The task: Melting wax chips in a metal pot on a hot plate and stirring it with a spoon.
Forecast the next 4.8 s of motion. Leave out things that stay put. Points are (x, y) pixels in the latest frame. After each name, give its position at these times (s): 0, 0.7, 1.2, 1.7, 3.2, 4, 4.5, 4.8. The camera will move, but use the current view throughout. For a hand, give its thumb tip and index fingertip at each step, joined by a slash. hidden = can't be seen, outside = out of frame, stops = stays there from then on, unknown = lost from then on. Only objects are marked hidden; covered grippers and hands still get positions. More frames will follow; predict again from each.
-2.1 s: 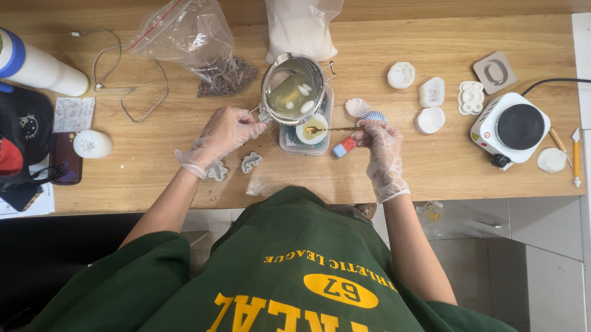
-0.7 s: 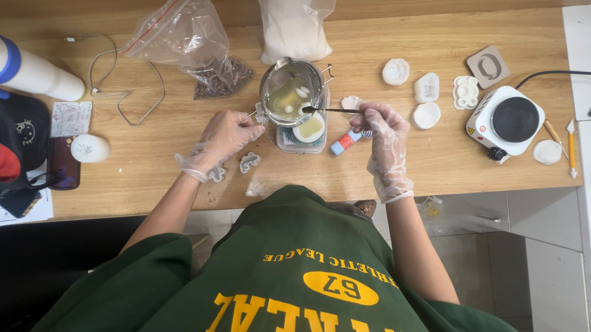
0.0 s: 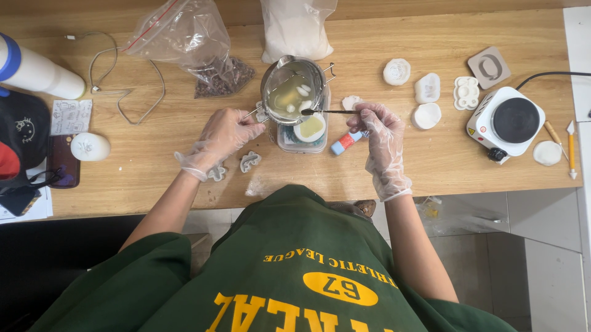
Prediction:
metal melting pot with wire handle: (293, 89) (291, 88) (291, 87) (288, 87) (266, 83) (323, 92) (481, 105) (538, 105)
long gold spoon: (336, 112) (338, 108) (338, 107) (344, 108) (342, 121) (355, 108) (466, 117) (466, 117)
left hand: (263, 129)/(253, 133) (261, 127)/(252, 129) (261, 126)/(252, 130) (260, 126)/(249, 131) (249, 128)/(244, 136) (287, 136)/(278, 150) (392, 133)/(376, 148) (447, 127)/(430, 140)
right hand: (364, 110)/(357, 108) (369, 107)/(361, 106) (369, 106)/(362, 104) (379, 106)/(373, 105) (367, 119)/(360, 118) (400, 98)/(385, 95) (538, 160)/(519, 146) (549, 218)/(525, 211)

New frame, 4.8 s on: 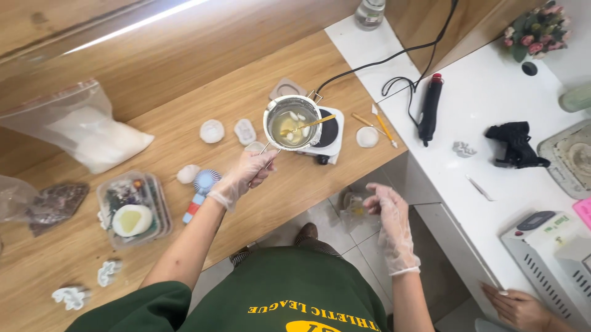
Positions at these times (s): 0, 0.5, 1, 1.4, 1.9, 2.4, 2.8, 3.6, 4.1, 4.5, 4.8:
metal melting pot with wire handle: (293, 123) (345, 109) (345, 114) (327, 110) stops
wooden-handled awl: (363, 120) (363, 120) (363, 120) (363, 120) (363, 120) (363, 120) (363, 120) (363, 120) (363, 120) (357, 113) (325, 132)
left hand: (276, 152)/(271, 167) (312, 145)/(308, 157) (299, 149)/(294, 157) (248, 189)/(247, 193) (215, 197)/(222, 199) (130, 251)/(146, 248) (102, 247)/(114, 245) (102, 231)/(110, 225) (142, 224)/(149, 220) (141, 257)/(146, 251) (120, 262)/(126, 254)
right hand: (380, 187)/(369, 187) (351, 190)/(345, 191) (362, 189)/(356, 189) (355, 180)/(348, 178) (322, 187)/(315, 185) (243, 226)/(241, 221) (222, 240)/(220, 232) (302, 194)/(303, 188) (382, 125)/(383, 124) (362, 116)/(363, 115) (412, 94)/(418, 92)

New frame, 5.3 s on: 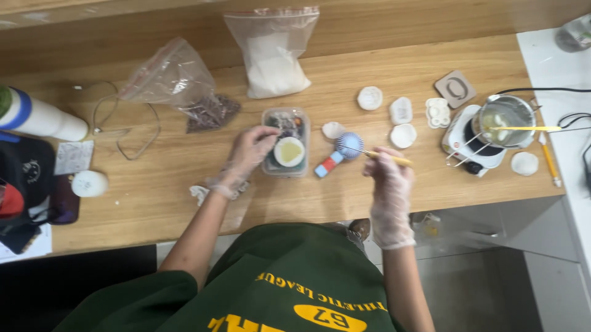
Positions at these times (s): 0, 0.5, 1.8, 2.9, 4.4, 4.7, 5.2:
wooden-handled awl: (380, 156) (318, 142) (317, 141) (318, 140) (321, 144) (333, 154) (406, 206)
left hand: (274, 137)/(277, 134) (292, 130)/(295, 133) (291, 130)/(294, 131) (288, 134)/(287, 130) (287, 126)/(288, 130) (283, 109)/(287, 112) (413, 108)/(413, 114)
right hand: (383, 153)/(379, 147) (334, 141)/(330, 142) (331, 140)/(327, 141) (332, 139)/(330, 141) (333, 141)/(328, 143) (344, 151)/(339, 152) (412, 209)/(404, 206)

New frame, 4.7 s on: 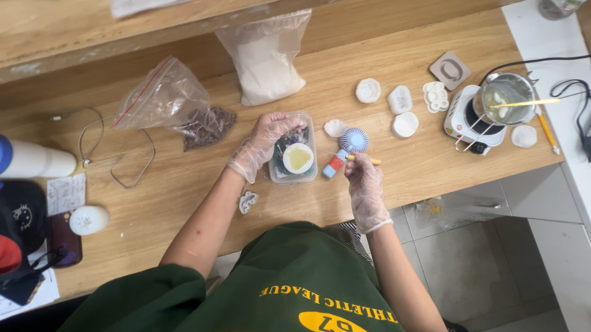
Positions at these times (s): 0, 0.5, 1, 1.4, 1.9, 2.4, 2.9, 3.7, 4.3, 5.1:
wooden-handled awl: (353, 159) (439, 199) (551, 266) (580, 243) (574, 239) (563, 223) (476, 199) (425, 167) (440, 154) (440, 154)
yellow sculpting tool with white tips: (547, 130) (547, 130) (547, 130) (547, 130) (547, 130) (547, 130) (547, 130) (547, 130) (547, 130) (530, 136)
left hand: (296, 121)/(300, 123) (427, 104)/(427, 110) (483, 108)/(484, 112) (491, 108)/(493, 110) (497, 109)/(497, 109) (480, 112)/(474, 112) (382, 144)/(390, 125) (278, 184)/(294, 164) (324, 146)/(339, 139) (349, 184)/(351, 179)
right hand: (360, 154)/(354, 155) (434, 201)/(425, 199) (524, 265)/(515, 262) (545, 243)/(537, 240) (540, 240)/(532, 238) (532, 223)/(525, 222) (445, 201)/(437, 194) (400, 186)/(408, 166) (431, 196)/(443, 178) (520, 147)/(528, 139)

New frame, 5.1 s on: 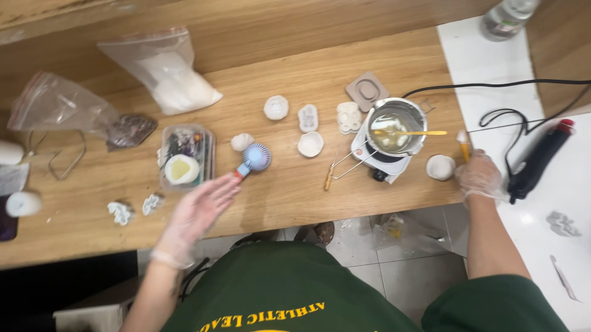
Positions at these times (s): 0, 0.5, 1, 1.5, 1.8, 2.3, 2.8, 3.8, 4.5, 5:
yellow sculpting tool with white tips: (466, 155) (345, 236) (301, 130) (299, 131) (300, 156) (324, 158) (319, 145) (312, 147) (307, 176) (309, 135)
blue handheld mini fan: (249, 165) (250, 146) (246, 140) stops
left hand: (209, 181)/(228, 177) (257, 151)/(264, 152) (234, 189)/(250, 188) (223, 197)/(240, 195) (227, 198)/(244, 199) (223, 199)/(242, 200) (224, 200)/(241, 200) (224, 202)/(241, 204) (232, 204)/(247, 207) (233, 208)/(248, 209)
right hand: (464, 166)/(476, 158) (344, 243)/(346, 235) (301, 134)/(301, 132) (300, 132)/(300, 136) (300, 159)/(298, 155) (327, 162)/(328, 159) (316, 150)/(319, 147) (314, 148)/(314, 145) (312, 176)/(309, 172) (312, 137)/(308, 130)

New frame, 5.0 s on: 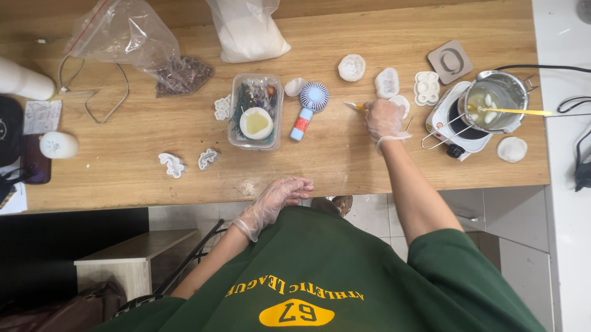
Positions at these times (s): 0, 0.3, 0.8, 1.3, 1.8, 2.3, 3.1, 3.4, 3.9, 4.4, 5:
yellow sculpting tool with white tips: (368, 111) (368, 121) (371, 167) (382, 155) (363, 180) (385, 174) (404, 147) (402, 146) (358, 165) (325, 196) (295, 175)
left hand: (300, 182)/(309, 184) (300, 182)/(309, 184) (310, 194)/(318, 199) (311, 206)/(320, 212) (325, 206)/(339, 198) (323, 208)/(341, 199) (324, 208)/(340, 198) (324, 209)/(340, 198) (321, 209)/(336, 199) (296, 209)/(314, 199) (265, 213)/(283, 203)
right hand: (372, 113)/(365, 105) (374, 121)/(364, 119) (377, 169)/(368, 165) (389, 161)/(380, 153) (366, 182)/(362, 179) (392, 182)/(384, 173) (405, 149)/(404, 146) (399, 148)/(400, 148) (364, 169)/(355, 162) (329, 199)/(320, 194) (296, 178)/(293, 177)

